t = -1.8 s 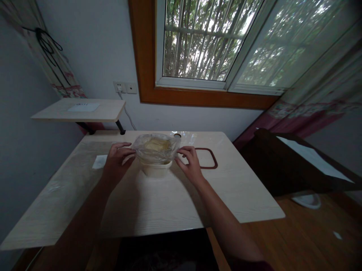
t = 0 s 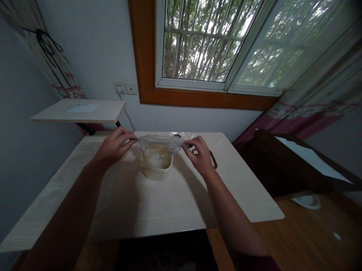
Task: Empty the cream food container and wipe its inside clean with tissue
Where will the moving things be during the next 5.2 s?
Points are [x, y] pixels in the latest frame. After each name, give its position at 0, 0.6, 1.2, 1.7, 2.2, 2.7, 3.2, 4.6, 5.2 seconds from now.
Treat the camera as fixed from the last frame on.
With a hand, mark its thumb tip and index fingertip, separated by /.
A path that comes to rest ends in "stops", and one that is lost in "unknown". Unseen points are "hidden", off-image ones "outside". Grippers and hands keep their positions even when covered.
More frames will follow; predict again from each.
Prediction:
clear plastic bag with tissue scraps: [159, 149] [160, 144] [161, 147] [162, 149] [161, 146] [161, 144] [164, 144] [154, 145] [145, 150]
left hand: [135, 141]/[137, 140] [140, 122]/[141, 123] [144, 131]/[143, 131] [153, 147]/[151, 145] [135, 133]/[138, 131] [131, 135]/[133, 125] [151, 135]/[149, 136] [158, 137]/[149, 121] [142, 128]/[135, 134]
right hand: [184, 147]/[183, 144] [193, 137]/[190, 137] [193, 140]/[196, 140] [184, 143]/[181, 141] [194, 144]/[190, 141] [207, 136]/[201, 135] [180, 152]/[179, 142] [170, 153]/[171, 142] [158, 182]/[176, 142]

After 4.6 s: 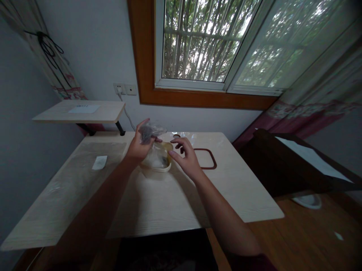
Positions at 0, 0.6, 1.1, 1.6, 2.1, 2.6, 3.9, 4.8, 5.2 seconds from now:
clear plastic bag with tissue scraps: [153, 145] [145, 149] [144, 151] [124, 149] [125, 162] hidden [147, 169] [143, 168] [142, 173]
cream food container: [156, 163] [155, 161] [157, 162] [169, 156] [185, 152] stops
left hand: [157, 137]/[149, 121] [142, 128]/[135, 134] [140, 126]/[136, 135] [107, 117]/[106, 129] [117, 133]/[116, 140] unknown
right hand: [169, 153]/[170, 142] [157, 181]/[175, 142] [156, 182]/[174, 145] [167, 172]/[188, 143] [182, 164]/[206, 143] [198, 166]/[213, 154] [150, 179]/[153, 176] [145, 183]/[147, 162] [155, 179]/[153, 173]

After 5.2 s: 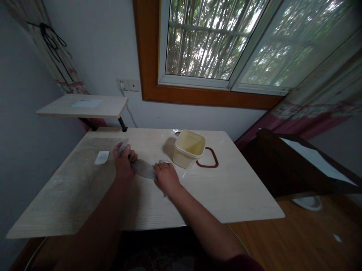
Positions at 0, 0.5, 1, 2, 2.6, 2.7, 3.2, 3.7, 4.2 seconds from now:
clear plastic bag with tissue scraps: [144, 169] [141, 166] [155, 173] [149, 173] [143, 169] [142, 168] [153, 172] [155, 173] [151, 177]
left hand: [132, 146]/[124, 144] [127, 151]/[123, 146] [150, 179]/[162, 163] [140, 175]/[140, 173] [128, 164]/[128, 163] [126, 163]/[126, 161] [144, 176]/[156, 165] [150, 171]/[151, 171] [149, 181]/[141, 185]

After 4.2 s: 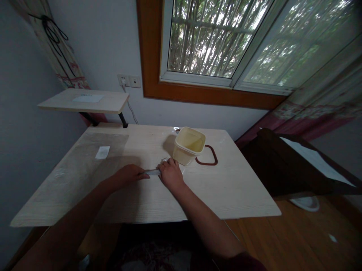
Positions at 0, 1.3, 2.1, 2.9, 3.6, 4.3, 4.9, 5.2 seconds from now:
clear plastic bag with tissue scraps: [150, 172] [145, 167] [135, 148] [148, 164] [149, 166] [135, 159] [130, 159] [130, 159]
left hand: [149, 176]/[140, 180] [126, 164]/[124, 168] unknown
right hand: [159, 171]/[160, 169] [161, 173]/[161, 167] [142, 159]/[140, 161] [165, 152]/[166, 167] [169, 155]/[170, 170] [170, 153]/[171, 168] [167, 156]/[169, 168] [167, 155]/[169, 168]

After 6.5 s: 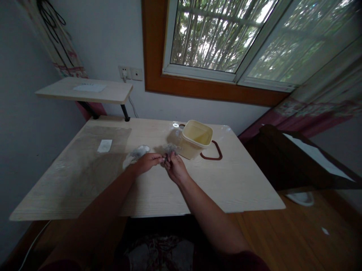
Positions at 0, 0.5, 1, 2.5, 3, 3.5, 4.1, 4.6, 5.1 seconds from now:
clear plastic bag with tissue scraps: [137, 154] [137, 155] [137, 155] [135, 152] [137, 153] [140, 154] [154, 151] [153, 165] [152, 165]
left hand: [163, 160]/[163, 164] [164, 163]/[161, 168] [165, 163]/[166, 164] [156, 151]/[156, 156] [162, 158]/[160, 164] [165, 166]/[164, 168] [160, 163]/[163, 164] [157, 161]/[161, 161] [157, 159]/[164, 154]
right hand: [173, 151]/[170, 159] [182, 150]/[178, 164] [177, 158]/[181, 170] [170, 157]/[168, 153] [166, 157]/[166, 154] [169, 154]/[168, 157] [167, 163]/[163, 161] [158, 173]/[155, 177] [153, 164]/[160, 174]

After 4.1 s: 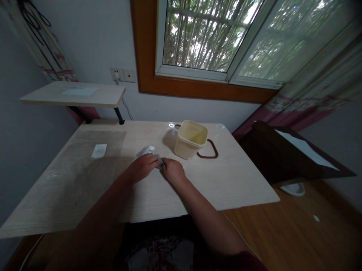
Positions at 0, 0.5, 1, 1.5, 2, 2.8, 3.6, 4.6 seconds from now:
clear plastic bag with tissue scraps: [150, 154] [150, 168] [149, 168] [155, 152] [156, 151] [158, 153] stops
left hand: [157, 165]/[160, 166] [154, 164]/[158, 163] [154, 161]/[160, 156] [157, 169]/[159, 157] [151, 157]/[153, 158] [148, 151]/[149, 153] [153, 165]/[155, 160] [154, 165]/[154, 164]
right hand: [164, 165]/[160, 163] [156, 175]/[153, 180] [150, 167]/[158, 176] [157, 156]/[160, 163] [158, 156]/[158, 161] [159, 157]/[158, 158] [159, 161]/[159, 160] [156, 165]/[156, 163]

